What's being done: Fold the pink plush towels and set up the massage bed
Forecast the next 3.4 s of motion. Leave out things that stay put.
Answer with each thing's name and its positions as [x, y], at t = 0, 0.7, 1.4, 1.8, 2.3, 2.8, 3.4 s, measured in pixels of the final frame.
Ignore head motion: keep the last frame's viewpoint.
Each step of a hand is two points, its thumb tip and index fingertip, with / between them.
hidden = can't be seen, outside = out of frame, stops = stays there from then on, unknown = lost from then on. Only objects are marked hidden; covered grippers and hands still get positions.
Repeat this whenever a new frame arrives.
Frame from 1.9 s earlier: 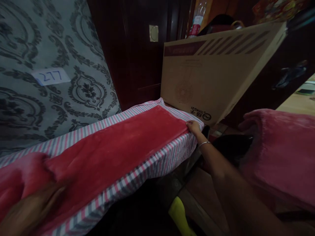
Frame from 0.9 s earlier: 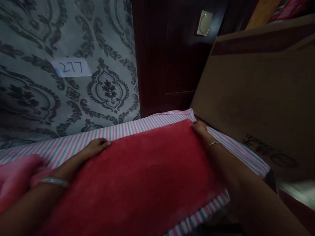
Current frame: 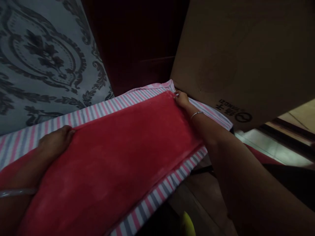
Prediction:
pink-red plush towel: [74, 184] [51, 186] [8, 230] outside [45, 202] [106, 160] [129, 148]
left hand: [73, 130]/[70, 133] [134, 198]/[135, 185] [119, 219]/[131, 203] [115, 217]/[124, 200] [137, 212]/[143, 200] [151, 103]/[150, 101] [171, 86]/[168, 87]
right hand: [174, 98]/[174, 94] [203, 117]/[202, 117] [205, 121]/[206, 121] [212, 105]/[213, 107] [212, 119]/[212, 121] [211, 119]/[212, 121] [217, 110]/[217, 111]

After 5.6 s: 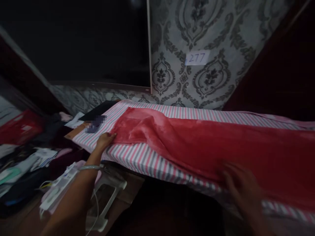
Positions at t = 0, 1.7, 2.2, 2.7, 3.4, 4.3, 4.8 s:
pink-red plush towel: [202, 146] [188, 144] [185, 145] [176, 142] [160, 138] [167, 140] [172, 141]
right hand: [219, 174]/[217, 166] [170, 165]/[166, 158] [170, 167]/[167, 160] [153, 127]/[150, 127] [126, 116]/[127, 117] unknown

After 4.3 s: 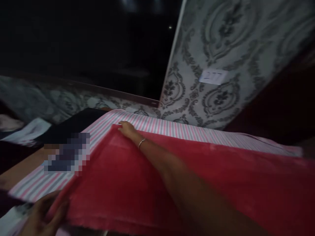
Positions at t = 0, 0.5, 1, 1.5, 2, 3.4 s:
pink-red plush towel: [186, 175] [192, 177] [208, 179] stops

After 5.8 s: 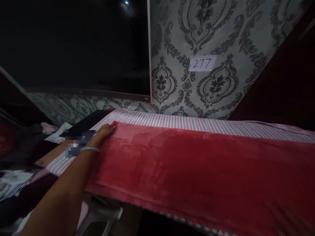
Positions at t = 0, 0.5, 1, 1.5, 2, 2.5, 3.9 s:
pink-red plush towel: [207, 170] [232, 184] outside [293, 211] [289, 206] [280, 202] [295, 200]

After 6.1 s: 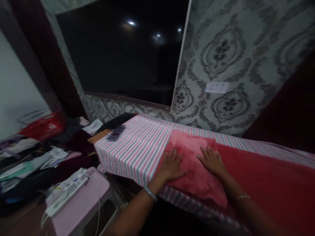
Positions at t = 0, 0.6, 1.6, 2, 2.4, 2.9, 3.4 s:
pink-red plush towel: [244, 177] [244, 177] [244, 177] [244, 177] [264, 175] [253, 174] [245, 138]
left hand: [189, 172]/[182, 154] [188, 168]/[183, 152] [186, 138]/[183, 132] [180, 133]/[176, 129] [177, 145]/[173, 144] [173, 160]/[169, 154] [182, 129]/[179, 123]
right hand: [199, 156]/[201, 149] [199, 174]/[204, 162] [197, 140]/[203, 137] [197, 140]/[203, 137] [196, 138]/[199, 134] [194, 137]/[195, 136] [223, 93]/[224, 95]

